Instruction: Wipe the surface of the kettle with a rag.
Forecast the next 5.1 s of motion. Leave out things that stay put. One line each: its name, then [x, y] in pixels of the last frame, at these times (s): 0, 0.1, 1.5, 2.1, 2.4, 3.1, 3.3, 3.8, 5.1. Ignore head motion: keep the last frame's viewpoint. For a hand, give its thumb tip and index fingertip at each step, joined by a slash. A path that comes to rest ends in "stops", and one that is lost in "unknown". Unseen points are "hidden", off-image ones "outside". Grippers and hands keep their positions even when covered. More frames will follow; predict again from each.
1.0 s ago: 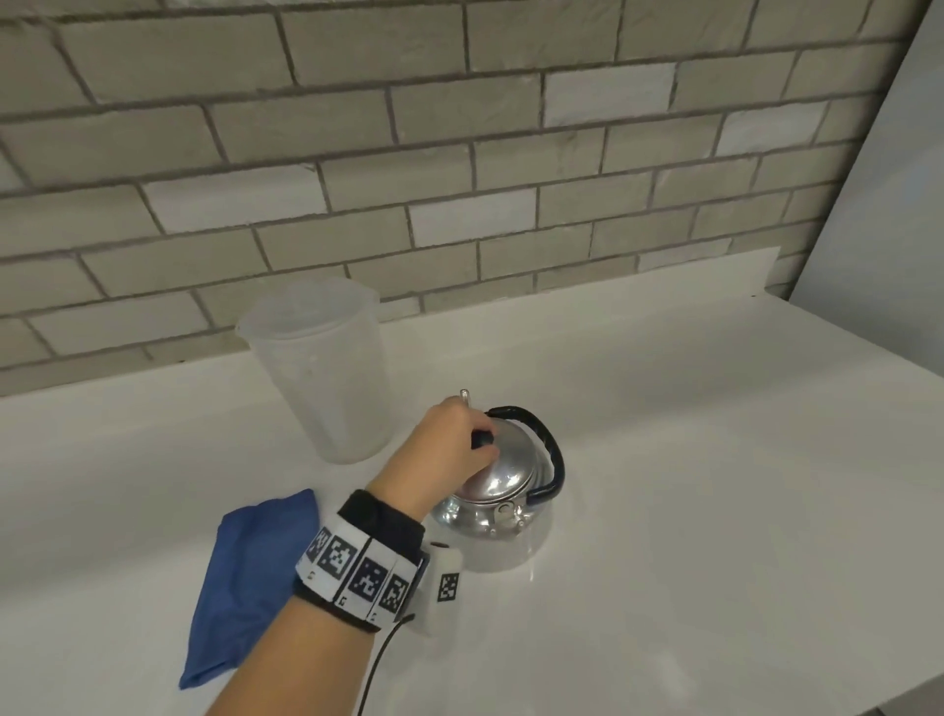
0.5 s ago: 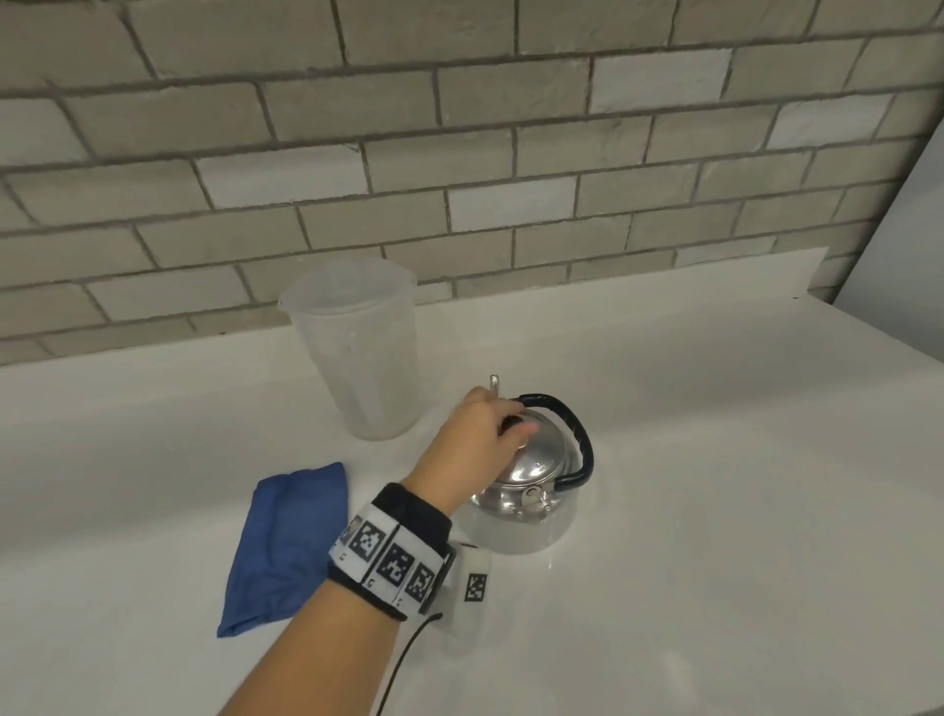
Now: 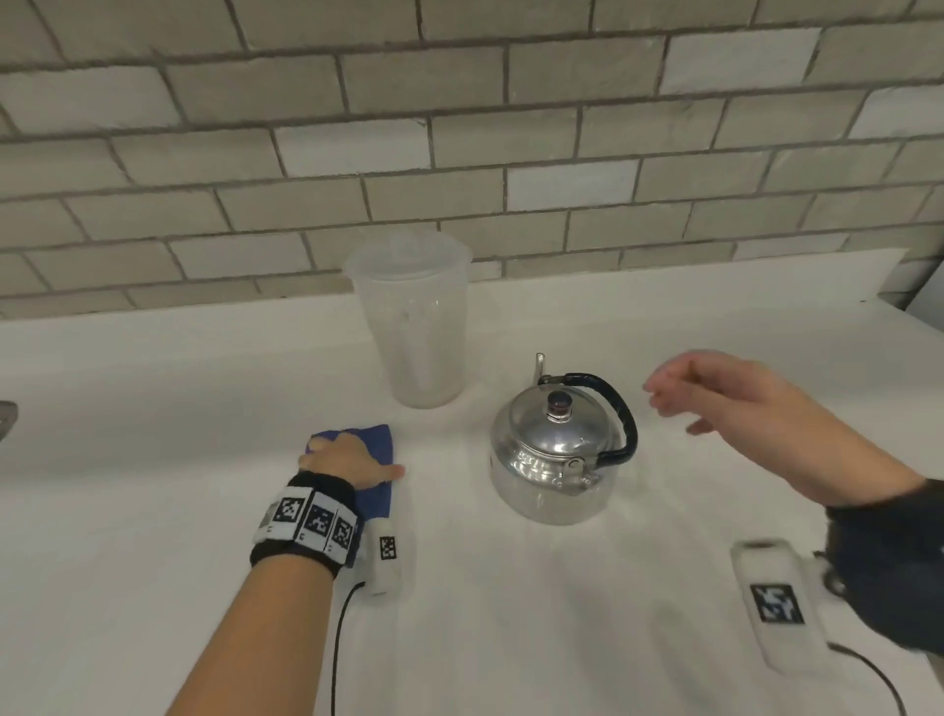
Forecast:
steel kettle with black handle: [556, 458] [556, 458] [559, 458] [545, 462] [540, 467] [532, 461] [536, 460] [525, 447] [528, 444]
blue rag: [355, 471] [359, 467] [498, 433] [484, 435] [471, 444] [455, 448] [467, 444] [467, 447] [482, 465]

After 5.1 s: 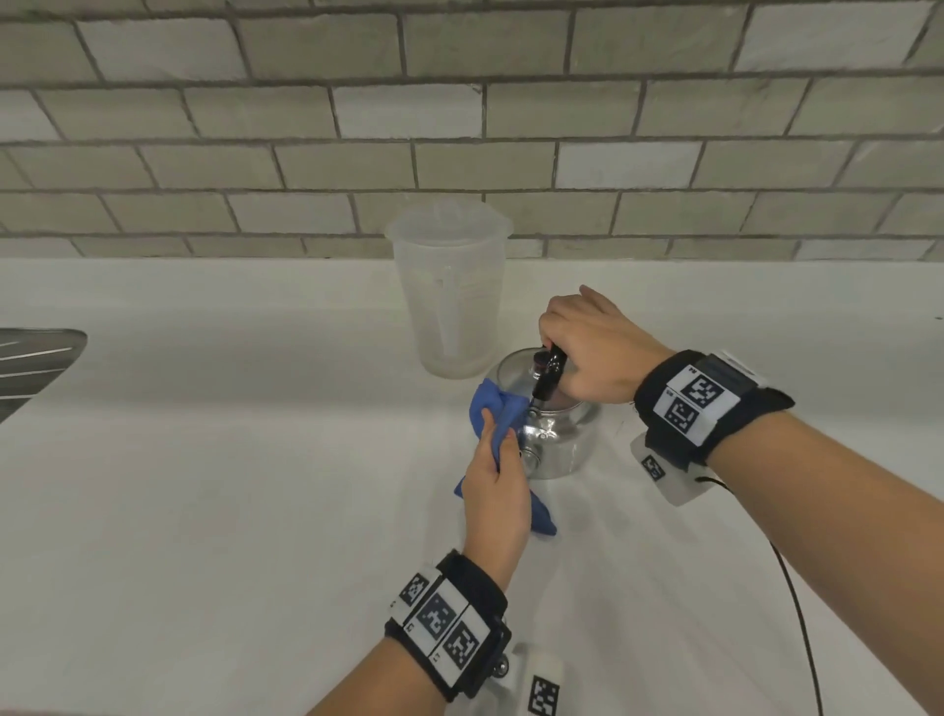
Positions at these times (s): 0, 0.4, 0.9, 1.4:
blue rag: [500, 435] [451, 434] [549, 443] [429, 431]
left hand: [504, 433]/[497, 409] [423, 401]/[433, 394] [541, 439]/[550, 415] [415, 393]/[424, 398]
right hand: [562, 372]/[555, 354] [531, 341]/[552, 336] stops

